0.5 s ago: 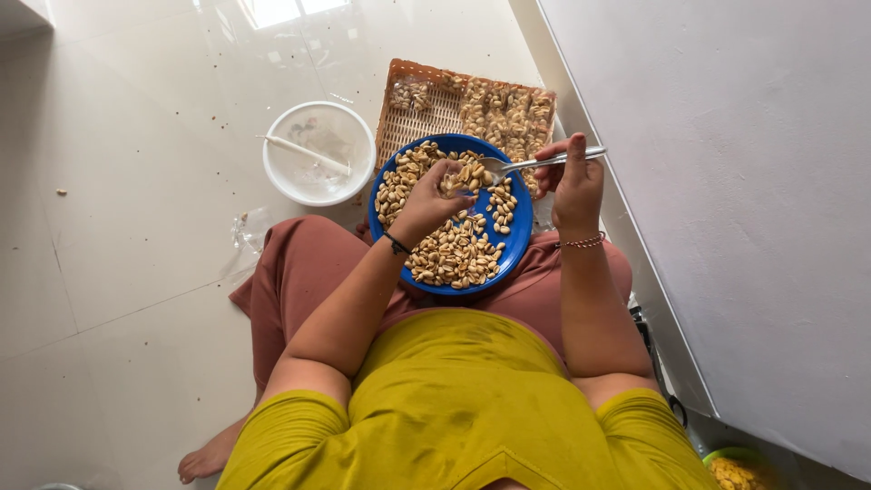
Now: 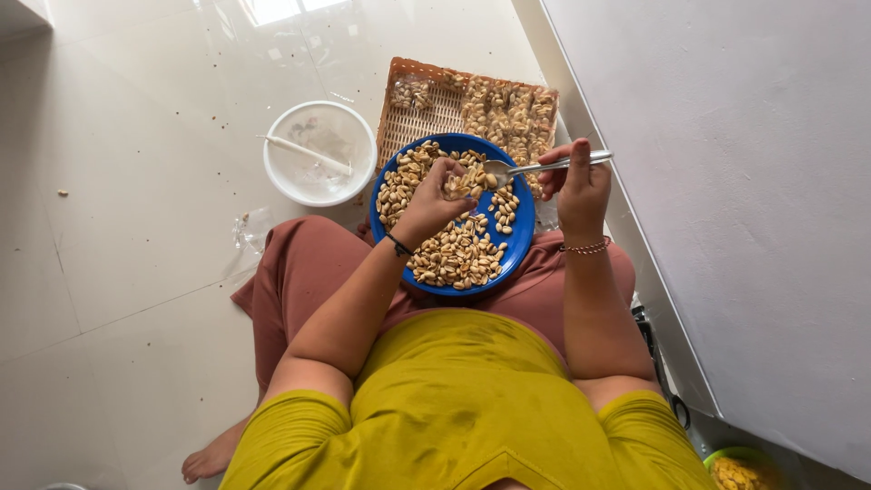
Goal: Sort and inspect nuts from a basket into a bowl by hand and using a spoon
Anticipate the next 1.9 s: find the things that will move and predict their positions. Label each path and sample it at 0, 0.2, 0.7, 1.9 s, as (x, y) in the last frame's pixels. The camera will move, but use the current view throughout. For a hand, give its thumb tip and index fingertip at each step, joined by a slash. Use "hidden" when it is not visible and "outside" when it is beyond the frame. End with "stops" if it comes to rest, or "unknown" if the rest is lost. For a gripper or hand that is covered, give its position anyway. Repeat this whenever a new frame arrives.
metal spoon: (544, 166) (552, 163) (495, 219) (529, 187)
small clear plastic bag of peanuts: (460, 184) (458, 186) (445, 180) (484, 190)
left hand: (480, 207)/(469, 177) (482, 206)/(469, 175) (462, 196)/(454, 165) (498, 205)/(494, 176)
right hand: (591, 143)/(543, 161) (602, 140)/(555, 157) (492, 215)/(487, 218) (492, 181)/(490, 177)

